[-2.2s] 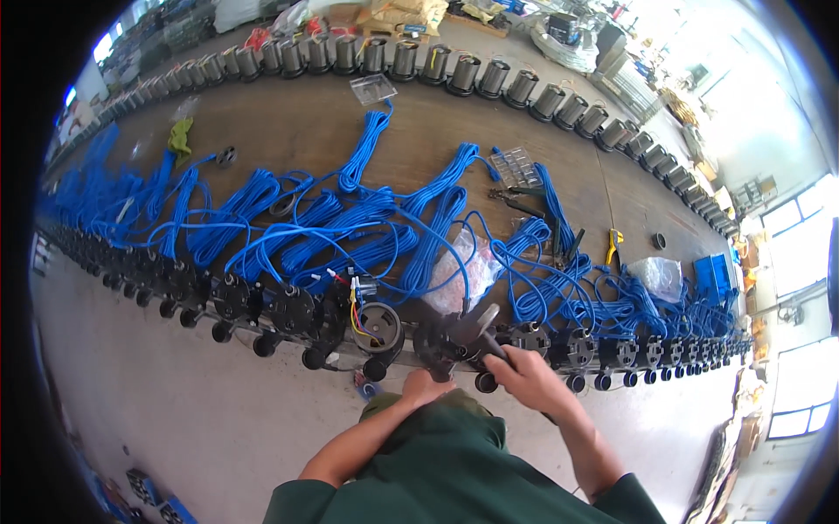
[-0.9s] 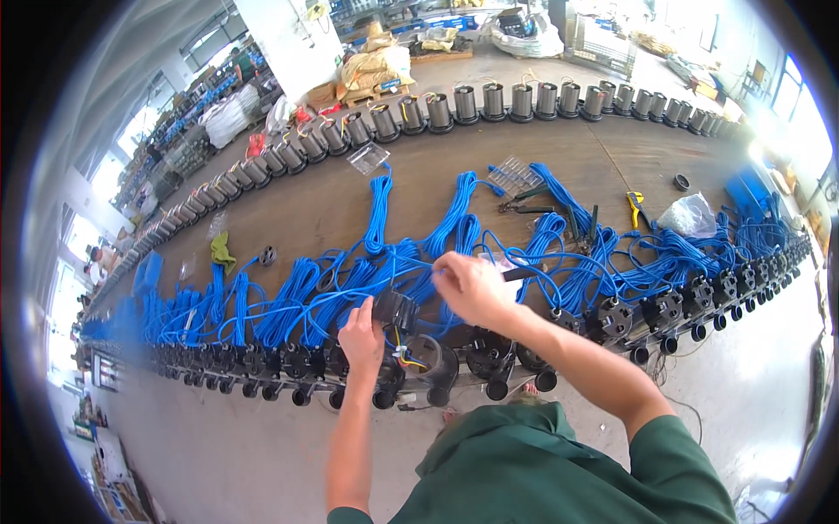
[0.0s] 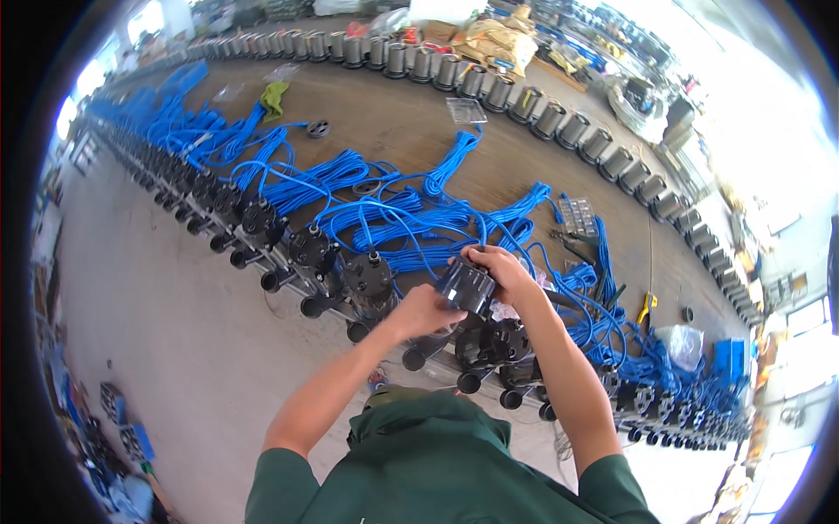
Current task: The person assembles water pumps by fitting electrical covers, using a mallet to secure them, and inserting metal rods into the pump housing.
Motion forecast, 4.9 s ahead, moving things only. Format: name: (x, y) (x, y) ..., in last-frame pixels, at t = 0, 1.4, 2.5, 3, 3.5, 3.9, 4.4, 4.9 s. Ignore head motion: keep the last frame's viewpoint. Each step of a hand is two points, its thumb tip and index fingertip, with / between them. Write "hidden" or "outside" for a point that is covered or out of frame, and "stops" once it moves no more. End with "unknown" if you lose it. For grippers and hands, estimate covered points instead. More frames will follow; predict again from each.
dark-handled mallet: (553, 297) (553, 297) (512, 281) (568, 251) (494, 353) (471, 332) (483, 325) (451, 309)
black pump cover with blue cable: (465, 286) (455, 312) (433, 316) (434, 321) (435, 319) (432, 321) (448, 316) (449, 321)
left hand: (461, 319)/(456, 311) (439, 345)/(421, 304) (435, 310)/(437, 293) (432, 318)/(439, 297) (434, 318)/(441, 294) (435, 317)/(441, 295) (451, 318)/(453, 294) (453, 350)/(453, 294)
right hand: (470, 250)/(462, 253) (487, 279)/(480, 281) (524, 295)/(529, 287) (552, 267)/(549, 282) (480, 377)/(487, 378) (471, 368)/(486, 346) (482, 349)/(488, 361) (451, 334)/(462, 338)

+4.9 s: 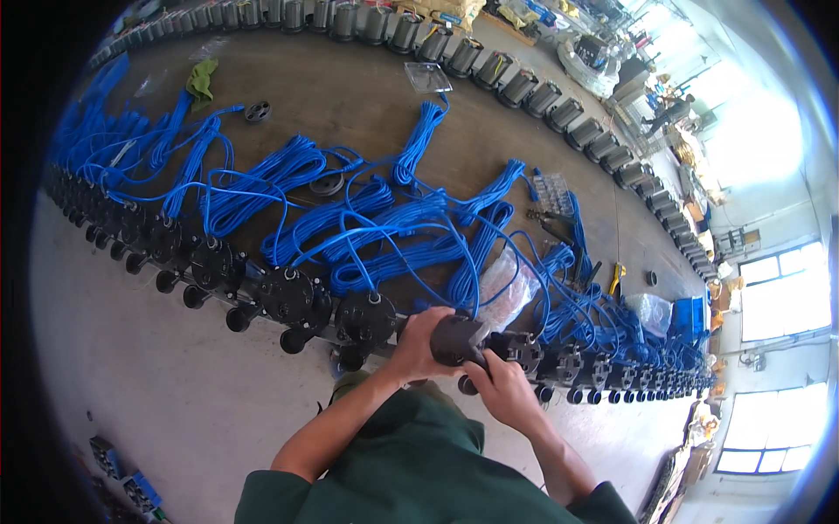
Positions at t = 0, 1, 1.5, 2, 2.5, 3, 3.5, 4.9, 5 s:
dark-handled mallet: (465, 342) (490, 348) (496, 348) (480, 357) (516, 397) (473, 406) (474, 411) hidden hidden
black pump cover with blue cable: (450, 338) (439, 340) (424, 338) (412, 339) (406, 349) (384, 284) stops
left hand: (461, 369)/(452, 310) (460, 367)/(449, 310) (454, 367)/(444, 313) (454, 370)/(445, 314) (431, 379)/(407, 331) (429, 378)/(419, 380) (415, 379)/(408, 378) (383, 372)/(365, 365) (376, 374)/(357, 369)
right hand: (470, 368)/(479, 368) (494, 379)/(498, 383) (504, 377)/(510, 372) (503, 380)/(506, 381) (521, 400)/(513, 396) (481, 410)/(484, 422) (475, 417)/(481, 426) (565, 250)/(543, 234) (541, 224)/(533, 204)

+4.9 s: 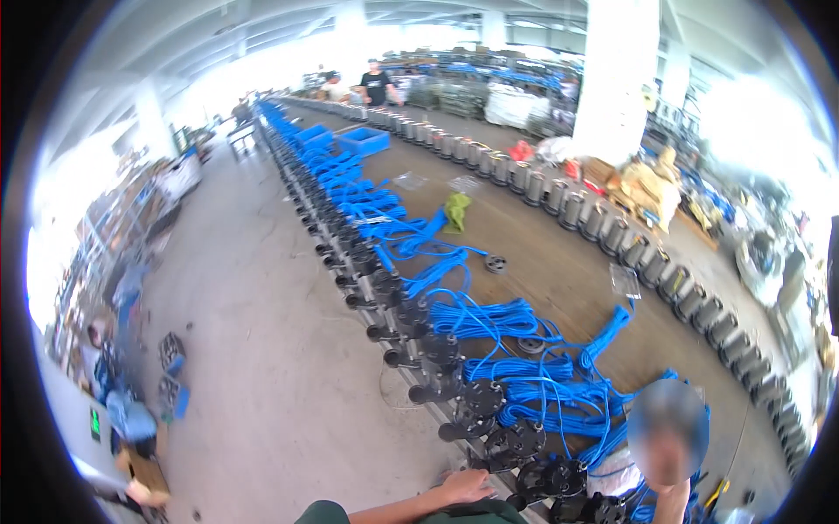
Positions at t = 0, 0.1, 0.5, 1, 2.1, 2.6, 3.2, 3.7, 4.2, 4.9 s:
bunch of long metal rods: (375, 220) (375, 220) (375, 220) (375, 220) (358, 238) (365, 229) (358, 172) (297, 407) (424, 469) (480, 473)
left hand: (493, 492)/(480, 482) (485, 491)/(472, 481) (420, 487)/(412, 489) (344, 464)/(337, 470) (274, 438)/(277, 446) (277, 387)/(280, 394) (279, 309)/(289, 312) (330, 377)/(337, 398) (405, 474)/(420, 477) (476, 486)/(476, 497)
right hand: (671, 432)/(660, 419) (661, 411)/(661, 396) (637, 386)/(640, 368) (563, 298)/(571, 286) (373, 240)/(373, 235) (374, 223)/(374, 223) (346, 173)/(349, 186) (298, 390)/(294, 405) (411, 461)/(413, 467) (486, 478)/(483, 481)

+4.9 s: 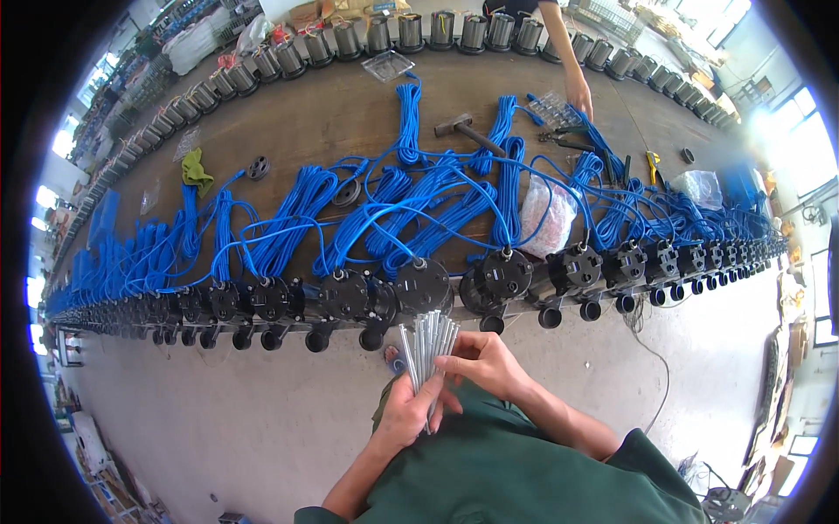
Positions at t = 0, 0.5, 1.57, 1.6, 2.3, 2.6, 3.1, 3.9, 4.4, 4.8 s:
bunch of long metal rods: (427, 360) (403, 344) (359, 312) (361, 313) (425, 321) (432, 315) (421, 311) (390, 356) (363, 380) (360, 387)
pair of long metal rods: hidden (440, 346) (465, 302) (466, 301) (449, 239) (456, 260) hidden hidden hidden hidden
pair of long metal rods: hidden hidden hidden hidden hidden hidden hidden (434, 331) (417, 224) (403, 249)
left hand: (438, 374)/(451, 379) (416, 354)/(425, 353) (381, 306)/(380, 305) (382, 307)/(380, 306) (413, 331)/(411, 307) (426, 317)/(419, 295) (422, 320)/(416, 302) (423, 361)/(442, 374) (383, 388)/(398, 392) (379, 392)/(396, 396)
right hand: (437, 360)/(439, 360) (437, 332)/(439, 336) (460, 308)/(457, 298) (463, 305)/(460, 296) (449, 243)/(446, 239) (451, 253)/(452, 250) (462, 252)/(462, 240) (426, 344)/(431, 347) (409, 230)/(418, 226) (393, 258)/(402, 254)

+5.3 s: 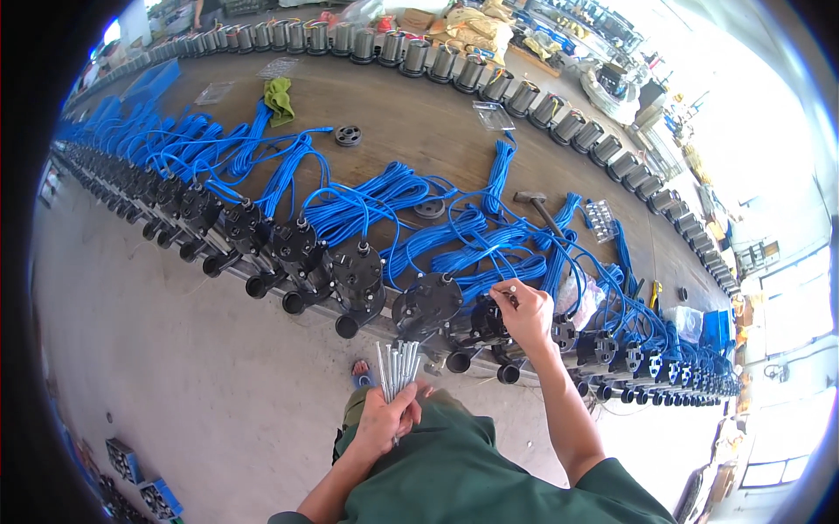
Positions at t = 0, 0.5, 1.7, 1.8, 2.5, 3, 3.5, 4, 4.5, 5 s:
bunch of long metal rods: (396, 375) (406, 360) (519, 414) (511, 406) (495, 362) (489, 361) (508, 350) (515, 359) (534, 401) (492, 383)
pair of long metal rods: hidden hidden (559, 403) (580, 371) (570, 356) (607, 315) (588, 305) hidden hidden hidden
left hand: (411, 386)/(423, 389) (414, 375)/(427, 379) (528, 409)/(532, 408) (518, 400)/(523, 399) (506, 352)/(508, 357) (506, 347)/(502, 348) (515, 351)/(517, 343) (506, 365)/(511, 354) (548, 404)/(551, 394) (502, 376)/(506, 377)
right hand: (493, 291)/(499, 290) (500, 285)/(505, 286) (563, 395)/(562, 398) (580, 368)/(578, 371) (571, 356)/(574, 350) (603, 317)/(605, 314) (585, 308)/(588, 307) (593, 328)/(599, 317) (554, 398)/(546, 388) (585, 296)/(586, 290)

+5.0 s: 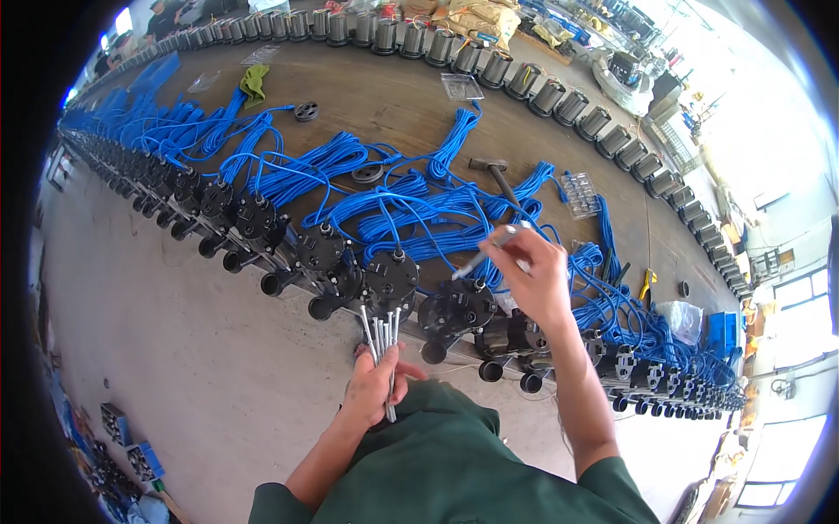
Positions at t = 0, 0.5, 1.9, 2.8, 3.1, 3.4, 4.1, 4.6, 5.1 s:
bunch of long metal rods: (384, 354) (385, 358) (497, 287) (522, 303) (480, 307) (437, 244) (442, 290) (492, 404) (490, 396)
pair of long metal rods: (485, 253) (466, 255) (579, 309) (567, 310) (578, 308) (557, 320) hidden hidden hidden
left hand: (394, 347)/(404, 350) (391, 354)/(400, 359) (509, 296)/(501, 299) (514, 310)/(511, 310) (493, 317)/(490, 315) (454, 256)/(442, 255) (468, 276)/(474, 280) (509, 410)/(517, 402) (503, 400)/(508, 402)
right hand: (490, 255)/(492, 247) (465, 264)/(465, 257) (573, 309)/(574, 308) (565, 312)/(569, 312) (574, 309)/(576, 311) (559, 321)/(561, 318) (570, 326)/(579, 315) (504, 398)/(508, 376) (515, 396)/(512, 387)

